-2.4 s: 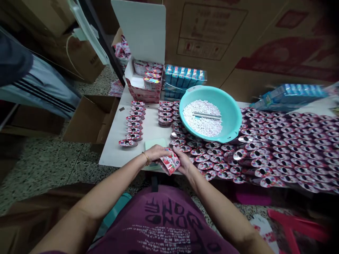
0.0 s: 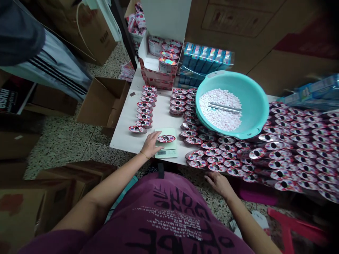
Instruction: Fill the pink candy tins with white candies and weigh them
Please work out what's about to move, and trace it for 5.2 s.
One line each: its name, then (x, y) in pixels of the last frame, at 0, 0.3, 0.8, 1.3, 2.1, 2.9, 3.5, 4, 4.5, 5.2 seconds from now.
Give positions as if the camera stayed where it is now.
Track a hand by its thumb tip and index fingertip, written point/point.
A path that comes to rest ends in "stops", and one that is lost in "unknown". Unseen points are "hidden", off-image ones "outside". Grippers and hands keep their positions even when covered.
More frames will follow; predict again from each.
pink candy pouch: (166, 138) (153, 142) (137, 137) stops
pink candy pouch: (198, 163) (198, 163) (195, 163) (166, 143) (167, 141) (145, 147) (142, 147) (140, 147) stops
pink candy pouch: (195, 155) (195, 155) (195, 155) (195, 155) (195, 155) (195, 155) (195, 155) (195, 155) (195, 153) (167, 139)
left hand: (164, 147)/(163, 133) (150, 144)/(153, 138) (136, 143)/(132, 136) (155, 136)/(153, 132) (153, 139)/(153, 135) (143, 149)/(146, 142) (142, 151)/(142, 141) (146, 153)/(145, 145) (189, 157)/(193, 150) (160, 144)/(159, 134)
right hand: (206, 177)/(203, 175) (195, 173)/(191, 171) (199, 169)/(198, 165) (172, 148)/(171, 148) (221, 125)/(223, 120) (217, 123)/(217, 123) (146, 147)/(143, 148) (190, 139)/(190, 136) (227, 123)/(227, 120) (214, 119)/(214, 120)

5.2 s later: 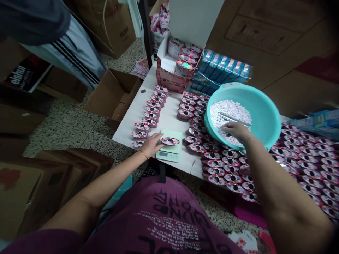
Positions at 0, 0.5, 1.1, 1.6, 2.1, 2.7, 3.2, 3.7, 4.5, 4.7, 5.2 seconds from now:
pink candy pouch: (170, 141) (170, 141) (171, 141) (169, 93) (174, 96) stops
pink candy pouch: (185, 114) (185, 114) (185, 114) (185, 114) (185, 114) (184, 119) (173, 140) stops
left hand: (163, 145)/(164, 134) (166, 145)/(168, 135) (168, 145)/(170, 138) (165, 96)/(169, 90) (172, 95)/(175, 91) (182, 117)/(183, 118) (170, 143)/(172, 141) (169, 143)/(171, 131) (170, 145)/(173, 137) stops
right hand: (222, 129)/(221, 130) (242, 125)/(244, 124) (235, 128)/(236, 128) (234, 128)/(232, 128) (236, 126)/(233, 127) (235, 126)/(231, 127) (232, 128)/(229, 127) (231, 129)/(229, 127) (223, 125)/(221, 123) (191, 134)/(189, 133) (185, 134)/(182, 133)

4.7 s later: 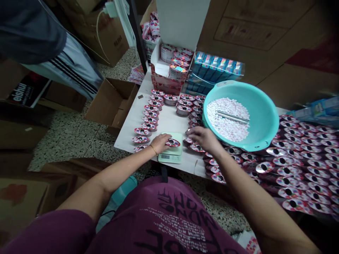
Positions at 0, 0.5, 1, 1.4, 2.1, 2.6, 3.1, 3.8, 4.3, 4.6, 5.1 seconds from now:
pink candy pouch: (172, 143) (172, 143) (172, 142) (173, 135) (169, 106) stops
pink candy pouch: (184, 109) (184, 109) (184, 109) (184, 109) (185, 110) (173, 140) (171, 142) (172, 143) (179, 146) (178, 155) (174, 145)
left hand: (170, 147)/(172, 138) (169, 147)/(171, 138) (168, 149)/(171, 136) (173, 138)/(174, 132) (182, 112)/(184, 111) (171, 142)/(172, 142) (167, 147)/(168, 134) (169, 148)/(172, 139) (179, 152)/(179, 144) (183, 150)/(179, 152) (173, 150)/(174, 143)
right hand: (190, 135)/(188, 135) (185, 136)/(181, 135) (239, 133)/(237, 131) (239, 132)/(235, 131) (238, 130)/(234, 131) (237, 131)/(234, 131) (237, 132)/(235, 131) (237, 132)/(235, 130) (206, 133)/(203, 132) (180, 143)/(178, 147) (191, 141)/(191, 139)

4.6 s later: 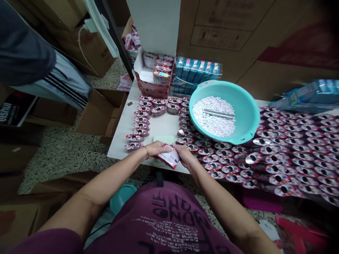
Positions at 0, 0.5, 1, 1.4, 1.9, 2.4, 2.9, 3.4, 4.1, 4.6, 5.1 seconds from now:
pink candy pouch: (169, 157) (166, 147) (162, 147) (162, 147) (161, 147) (164, 146) (160, 130) (156, 115) stops
pink candy pouch: (173, 108) (173, 108) (173, 108) (173, 108) (173, 108) (173, 108) (173, 108) (172, 118) (163, 146) stops
left hand: (173, 151)/(171, 154) (165, 152)/(165, 145) (158, 152)/(155, 138) (159, 151)/(156, 136) (160, 154)/(159, 140) (164, 149)/(165, 142) (164, 116)/(166, 109) (169, 121)/(170, 121) (156, 151)/(156, 139) (160, 153)/(160, 140) (159, 149)/(161, 143)
right hand: (170, 144)/(168, 148) (181, 142)/(181, 139) (220, 127)/(219, 124) (226, 128)/(224, 125) (191, 135)/(186, 133) (207, 126)/(203, 124) (228, 123)/(226, 122) (226, 124)/(223, 122) stops

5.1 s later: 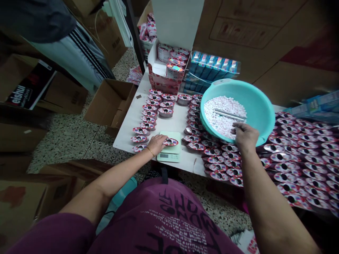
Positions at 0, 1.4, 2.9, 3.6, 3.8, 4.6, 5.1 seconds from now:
pink candy pouch: (170, 142) (167, 117) stops
pink candy pouch: (196, 146) (174, 143) (171, 143) (181, 159) (179, 158) (181, 153) (170, 142)
left hand: (164, 145)/(168, 139) (169, 147)/(174, 146) (172, 149)/(170, 142) (183, 153)/(179, 156) (181, 153)/(177, 156) (179, 154)/(179, 147) (168, 146)/(167, 139)
right hand: (235, 128)/(232, 125) (236, 127)/(232, 125) (230, 126)/(228, 122) (185, 144)/(179, 148) (184, 144)/(178, 148) (186, 146)/(184, 144) (238, 120)/(235, 117)

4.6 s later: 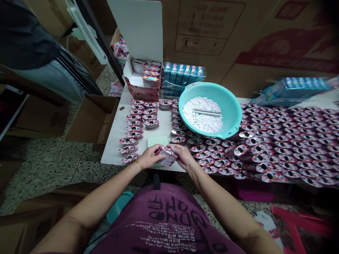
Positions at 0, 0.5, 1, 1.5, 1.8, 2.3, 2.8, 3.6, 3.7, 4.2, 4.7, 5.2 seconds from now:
pink candy pouch: (167, 155) (157, 147) (156, 148) (157, 148) (156, 137) (150, 129) stops
pink candy pouch: (178, 140) (178, 140) (178, 140) (178, 140) (178, 140) (179, 140) (174, 140) (156, 149) (156, 149) (157, 148) (153, 131) (152, 132)
left hand: (166, 156)/(166, 150) (157, 150)/(155, 144) (153, 154)/(146, 138) (156, 156)/(152, 141) (156, 140)/(157, 134) (176, 142)/(178, 138) (169, 143)/(173, 143) (148, 153)/(145, 142) (148, 153)/(145, 143) (156, 153)/(157, 145) (152, 135)/(153, 129) (151, 142)/(151, 134)
right hand: (171, 147)/(169, 146) (211, 115)/(209, 113) (209, 125)/(210, 125) (209, 124)/(210, 125) (209, 124)/(209, 125) (209, 124)/(209, 125) (210, 124)/(209, 125) (202, 131)/(201, 128) (202, 131)/(201, 129) (210, 123)/(208, 122) stops

